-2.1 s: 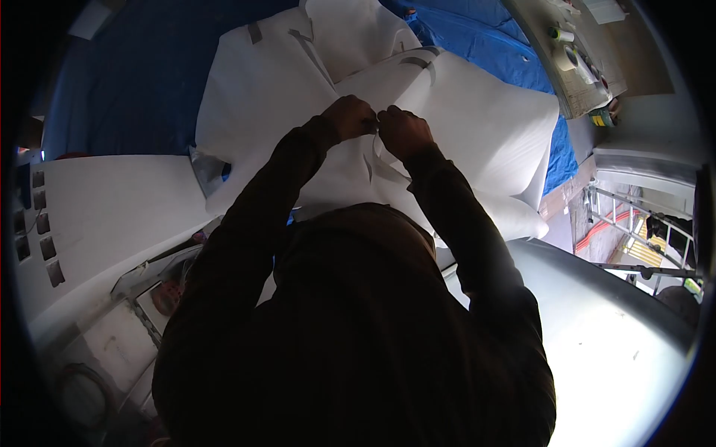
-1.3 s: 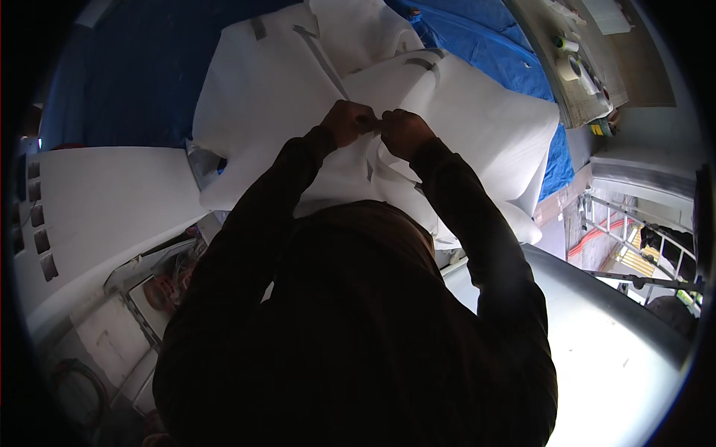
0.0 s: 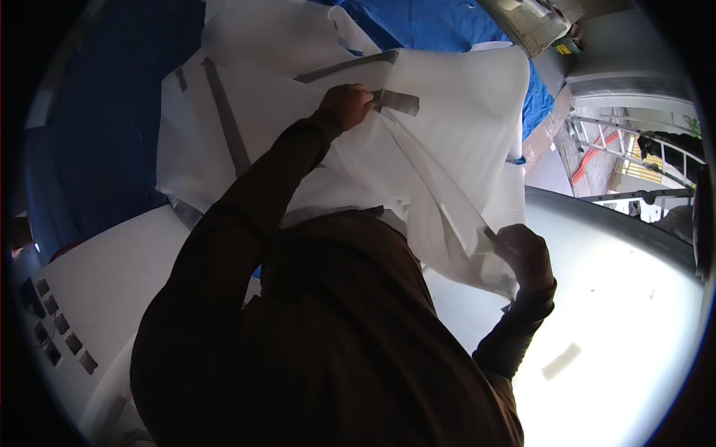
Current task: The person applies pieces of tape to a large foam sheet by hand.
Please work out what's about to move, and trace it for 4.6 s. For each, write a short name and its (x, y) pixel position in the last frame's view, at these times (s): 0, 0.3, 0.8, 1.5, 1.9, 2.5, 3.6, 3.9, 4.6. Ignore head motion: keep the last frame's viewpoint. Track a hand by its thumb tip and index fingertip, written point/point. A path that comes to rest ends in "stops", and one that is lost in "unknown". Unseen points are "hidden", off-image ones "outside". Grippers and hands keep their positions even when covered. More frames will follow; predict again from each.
large white foam sheet with short tape tabs: (464, 162) (462, 167) (460, 137) (456, 146) (445, 171) (457, 141) (460, 134) (455, 162) (479, 174)
white foam sheet with long grey tape strips: (263, 117) (270, 121) (251, 141) (257, 139) (255, 139) (246, 141) (251, 152) (263, 153) (271, 134)
left hand: (373, 106)/(364, 105) (384, 120)/(376, 119) (363, 124)/(358, 121) (367, 143)/(363, 141) (347, 132)/(337, 134) (350, 138)/(347, 130) (359, 144)/(363, 139) (327, 151)/(324, 151) (278, 187)/(280, 186)
right hand: (500, 253)/(499, 241) (584, 322)/(588, 241) (386, 130)/(392, 115) (426, 101)/(427, 102) (536, 125)/(522, 100) (382, 140)/(367, 129) (376, 122)/(383, 125) (464, 92)/(464, 92) (571, 159)/(571, 154)

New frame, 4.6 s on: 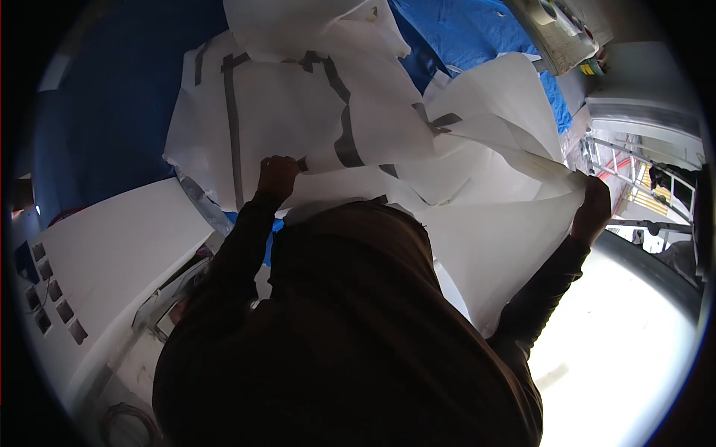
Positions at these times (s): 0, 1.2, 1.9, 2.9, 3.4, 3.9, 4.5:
large white foam sheet with short tape tabs: (498, 184) (475, 181) (464, 152) (466, 167) (456, 151) (446, 142) (442, 139)
white foam sheet with long grey tape strips: (291, 117) (273, 135) (273, 135) (273, 135) (273, 135) (273, 135) (258, 146)
left hand: (293, 173)/(294, 172) (393, 170)/(399, 168) (382, 170)/(388, 165) (381, 146)/(380, 141) (375, 152)/(365, 147) (364, 145)/(360, 135) (351, 150)/(350, 149)
right hand: (590, 183)/(589, 178) (560, 248)/(563, 220) (394, 159)/(397, 154) (406, 173)/(405, 169) (420, 174)/(420, 166) (414, 232)/(400, 215) (363, 150)/(364, 149)

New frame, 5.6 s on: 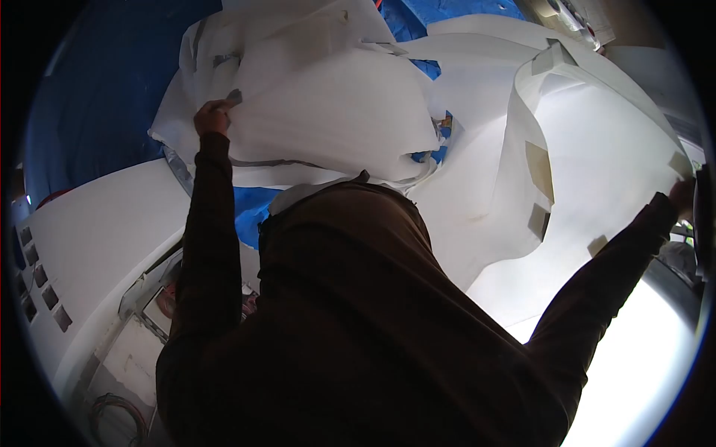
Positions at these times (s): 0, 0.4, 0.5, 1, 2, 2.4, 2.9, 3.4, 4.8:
large white foam sheet with short tape tabs: (548, 156) (545, 183) (555, 198) (572, 222) (596, 145) (535, 56) (409, 15) (246, 36) (270, 132)
white foam sheet with long grey tape strips: (308, 112) (290, 99) (289, 97) (203, 138) stops
piece of grey duct tape: hidden (498, 137) (507, 134) (495, 175) (452, 62) hidden (182, 14) (160, 144) (220, 95)
left hand: (229, 103)/(228, 102) (125, 71)/(126, 70) (154, 47)/(144, 46) (453, 190)/(455, 146) (447, 57)/(439, 50) unknown

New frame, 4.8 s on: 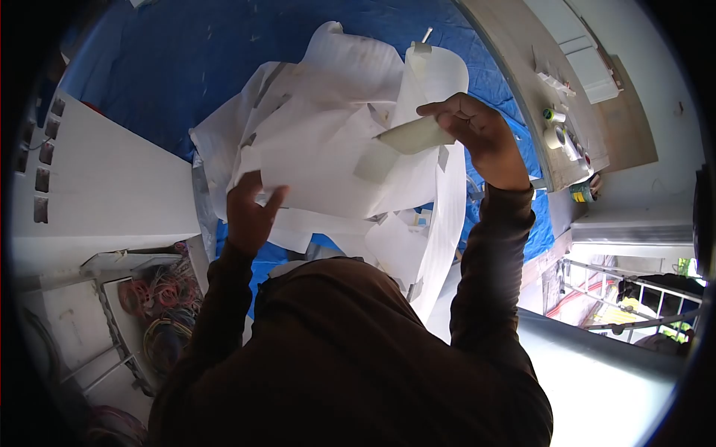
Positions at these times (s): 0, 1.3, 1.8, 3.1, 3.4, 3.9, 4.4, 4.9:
large white foam sheet with short tape tabs: (431, 168) (410, 149) (415, 168) (448, 176) (448, 174) (449, 175) (453, 175) (464, 162)
piece of grey duct tape: (414, 136) (327, 201) (334, 191) (392, 195) (396, 205) (402, 211) (402, 215) (380, 201)
left hand: (279, 187)/(271, 176) (336, 201)/(331, 212) (355, 197)/(356, 190) (409, 202)/(397, 203) (402, 213)/(396, 207) (396, 221)/(398, 213) (394, 225)/(399, 214) (374, 206)/(377, 197)
right hand: (445, 118)/(439, 119) (354, 228)/(362, 222) (344, 245)/(377, 226) (426, 208)/(429, 200) (424, 208)/(421, 206) (417, 211)/(411, 213) (419, 207)/(413, 205) (402, 197)/(404, 178)

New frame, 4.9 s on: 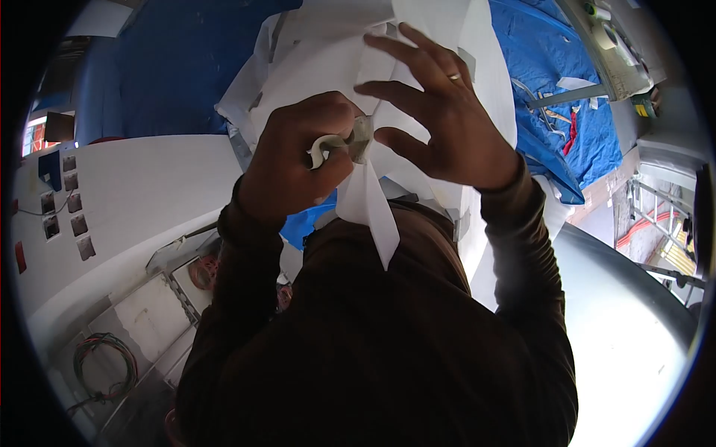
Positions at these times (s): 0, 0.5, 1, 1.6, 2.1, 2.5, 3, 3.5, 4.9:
large white foam sheet with short tape tabs: (464, 56) (412, 39) (415, 50) (438, 55) (428, 48) (455, 60) (433, 103) (508, 97) (605, 121)
piece of grey duct tape: (347, 141) (286, 127) (288, 128) (291, 128) (186, 140) hidden hidden hidden hidden
left hand: (340, 151)/(340, 138) (274, 133)/(266, 114) (278, 111)/(277, 117) (288, 97)/(293, 109) (158, 96)/(167, 102) (143, 153)/(144, 141) (282, 56)/(291, 47) (497, 42)/(492, 29) (561, 30)/(542, 22)
right hand: (385, 126)/(377, 101) (295, 127)/(308, 117) (294, 131)/(305, 119) (318, 130)/(324, 124) (321, 158)/(340, 152) (329, 204)/(341, 199) (321, 264)/(323, 267) (466, 199)/(489, 171) (624, 232)/(624, 235)

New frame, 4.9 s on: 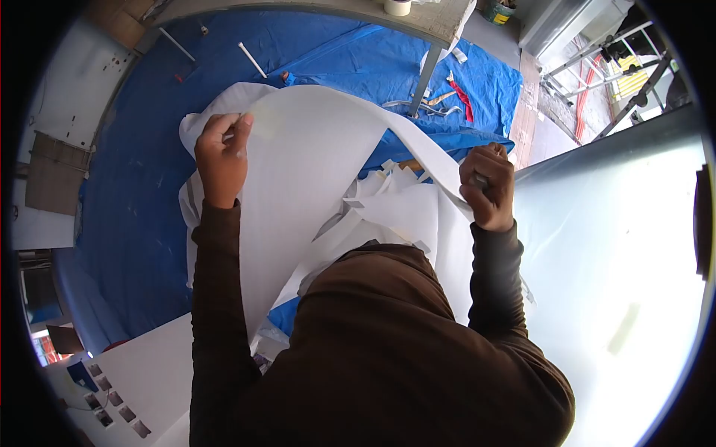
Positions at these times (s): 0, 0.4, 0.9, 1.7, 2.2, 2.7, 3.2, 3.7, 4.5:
large white foam sheet with short tape tabs: (336, 134) (354, 127) (366, 141) (400, 222) (386, 201) (303, 226) (299, 191) (217, 88) (277, 165)
left hand: (253, 116)/(248, 120) (267, 76)/(258, 83) (248, 80)/(238, 83) (163, 90)/(158, 89) (125, 109)/(128, 99) (390, 277)/(388, 249) (343, 249)/(335, 254) (215, 130)/(212, 130) (273, 281)/(269, 275)
right hand: (470, 181)/(478, 181) (481, 178)/(503, 136) (474, 175)/(473, 159) (464, 316)/(471, 290) (526, 258)/(522, 258) (385, 187)/(390, 181) (343, 124)/(353, 134) (274, 45)/(268, 40) (407, 21)/(410, 28)

